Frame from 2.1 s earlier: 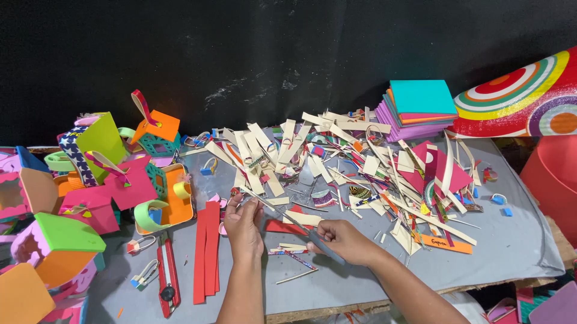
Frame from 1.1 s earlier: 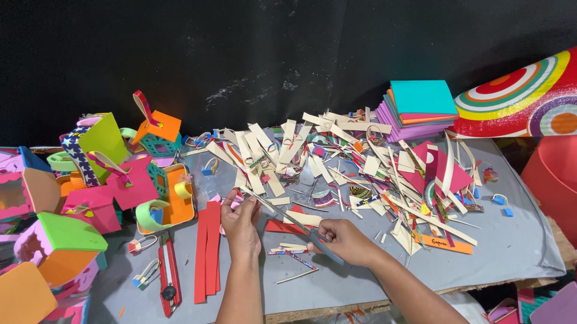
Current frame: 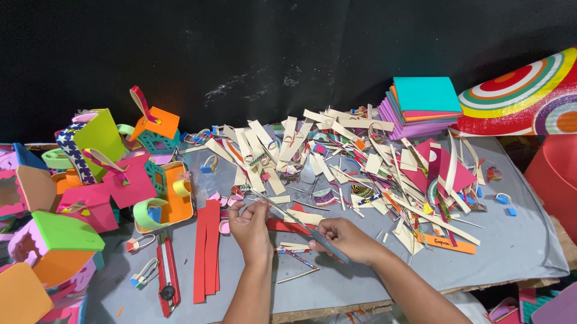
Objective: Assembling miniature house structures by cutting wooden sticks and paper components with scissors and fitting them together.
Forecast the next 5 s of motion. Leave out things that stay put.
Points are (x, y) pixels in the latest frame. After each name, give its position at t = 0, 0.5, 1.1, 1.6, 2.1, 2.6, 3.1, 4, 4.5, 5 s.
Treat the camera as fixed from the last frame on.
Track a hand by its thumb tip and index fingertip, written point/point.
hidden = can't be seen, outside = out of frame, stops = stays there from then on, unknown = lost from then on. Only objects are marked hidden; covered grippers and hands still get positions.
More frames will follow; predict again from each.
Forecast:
left hand: (266, 201)/(244, 202) (266, 201)/(244, 201) (257, 197)/(235, 192) (265, 200)/(243, 193) (261, 198)/(237, 191) (260, 197)/(239, 191) (262, 196)/(242, 190) (261, 197)/(242, 193) (258, 199)/(238, 198) (264, 201)/(240, 199)

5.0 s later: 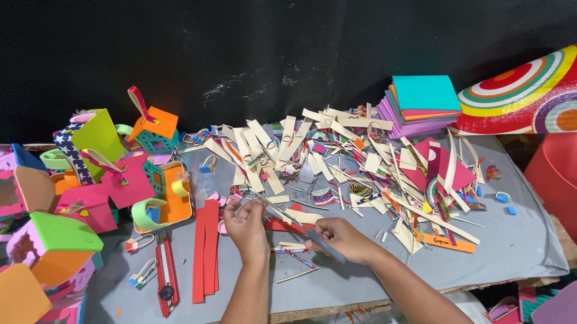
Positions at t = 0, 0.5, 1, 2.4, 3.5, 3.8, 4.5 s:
grey-handled scissors: (300, 225) (301, 226) (305, 223) (314, 203) (300, 224) stops
thin cream stick: (270, 207) (273, 209) (273, 206) (304, 212) (272, 204) stops
left hand: (262, 200)/(239, 199) (262, 200)/(240, 199) (261, 199)/(239, 198) (305, 218)/(291, 197) (266, 202)/(250, 196) stops
right hand: (307, 245)/(318, 245) (307, 243)/(320, 244) (308, 244)/(319, 245) (315, 231)/(320, 222) (305, 249)/(324, 244) (306, 248)/(323, 245) (303, 244)/(327, 244)

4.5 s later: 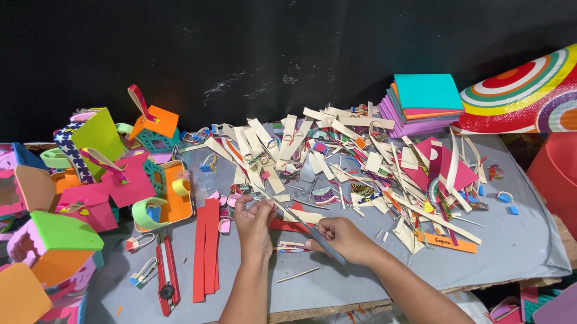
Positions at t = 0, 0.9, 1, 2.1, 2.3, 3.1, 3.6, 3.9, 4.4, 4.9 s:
grey-handled scissors: (301, 222) (302, 223) (302, 223) (318, 201) (324, 195) (332, 188) (326, 195) (326, 195) (304, 225) (303, 225)
thin cream stick: (276, 204) (275, 203) (275, 204) (291, 207) (294, 210) (312, 223) (312, 225) (312, 234) (278, 204) (277, 203)
left hand: (269, 199)/(251, 198) (269, 203)/(253, 197) (270, 203)/(253, 197) (295, 208)/(295, 201) (297, 208)/(297, 202) (313, 224)/(314, 230) (316, 228)/(313, 216) (311, 227)/(302, 210) (270, 200)/(257, 191) (268, 199)/(254, 194)
right hand: (305, 244)/(329, 243) (304, 246)/(328, 241) (305, 246)/(329, 242) (311, 225)/(319, 221) (314, 222)/(321, 211) (320, 216)/(327, 210) (320, 222)/(327, 213) (317, 217)/(329, 215) (306, 246)/(323, 245) (305, 246)/(327, 242)

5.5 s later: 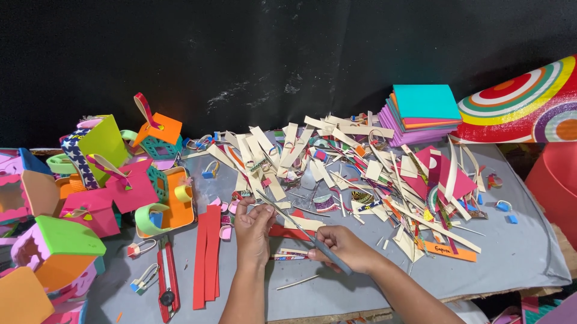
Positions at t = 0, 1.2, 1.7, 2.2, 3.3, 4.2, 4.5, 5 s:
grey-handled scissors: (305, 233) (304, 231) (304, 231) (303, 231) (303, 230) (317, 213) (318, 209) (333, 205)
thin cream stick: (278, 211) (275, 209) (277, 210) (277, 211) (278, 212) (298, 218) (300, 217) (271, 213)
left hand: (269, 207)/(254, 202) (268, 206)/(252, 201) (272, 208)/(256, 202) (272, 209)/(255, 202) (271, 207)/(256, 201) (295, 222)/(282, 208) (292, 215)/(279, 204) (267, 208)/(257, 198)
right hand: (307, 253)/(327, 249) (306, 252)/(325, 251) (306, 252)/(329, 252) (305, 253)/(327, 253) (305, 251)/(327, 252) (315, 236)/(321, 229) (317, 235)/(324, 225) (318, 221)/(328, 217)

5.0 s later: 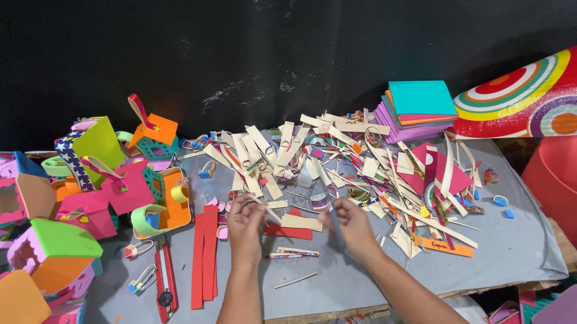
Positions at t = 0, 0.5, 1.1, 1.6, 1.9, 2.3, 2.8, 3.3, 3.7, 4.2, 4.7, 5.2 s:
grey-handled scissors: (330, 202) (383, 170) (377, 166) (372, 167) (371, 168) (370, 168) (375, 181) (315, 211) (318, 209) (311, 223) (317, 212) (323, 203)
thin cream stick: (269, 212) (269, 206) (306, 279) stops
wide cream strip: (302, 222) (302, 222) (302, 222) (309, 223) (310, 227) (310, 232) (309, 235) (309, 236) (310, 235) (306, 234) (312, 235) (312, 233)
left hand: (265, 206)/(254, 196) (272, 209)/(275, 205) (302, 264)/(300, 248) (301, 232)/(304, 219) (302, 230)/(305, 218) (305, 235)/(302, 233) (300, 241)/(302, 241) (302, 243)/(302, 240) (302, 241)/(303, 239) (297, 238)/(302, 239) (292, 240)/(297, 237) (293, 240)/(297, 239)
right hand: (316, 218)/(326, 214) (382, 189)/(403, 177) (375, 183)/(394, 174) (372, 189)/(388, 178) (371, 190)/(388, 179) (369, 186)/(387, 175) (356, 196)/(365, 190) (331, 234)/(332, 224) (337, 228)/(336, 220) (335, 237)/(331, 225) (341, 231)/(336, 223) (341, 222)/(342, 214)

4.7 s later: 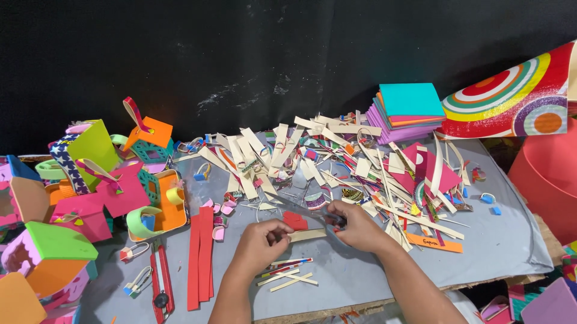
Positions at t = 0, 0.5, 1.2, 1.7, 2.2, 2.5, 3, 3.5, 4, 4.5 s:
grey-handled scissors: (311, 212) (317, 204) (311, 216) (321, 207) (313, 216) (329, 196) (321, 208) (319, 203) stops
short red strip: (297, 225) (297, 225) (297, 225) (297, 225) (288, 226) (286, 221) (274, 217) (269, 212) (274, 206) (269, 209)
left hand: (287, 240)/(292, 237) (288, 240)/(292, 239) (289, 237)/(296, 234) (292, 239)/(296, 232) (282, 234)/(280, 224) (281, 229)/(280, 221) (276, 220)/(274, 204) (269, 217)/(265, 212) (269, 216)/(272, 213) (267, 216)/(266, 215)
right hand: (335, 231)/(330, 223) (335, 222)/(335, 214) (331, 230)/(329, 221) (327, 233)/(332, 221) (332, 234)/(329, 225) (328, 217)/(343, 209) (326, 233)/(337, 222) (323, 228)/(334, 219) stops

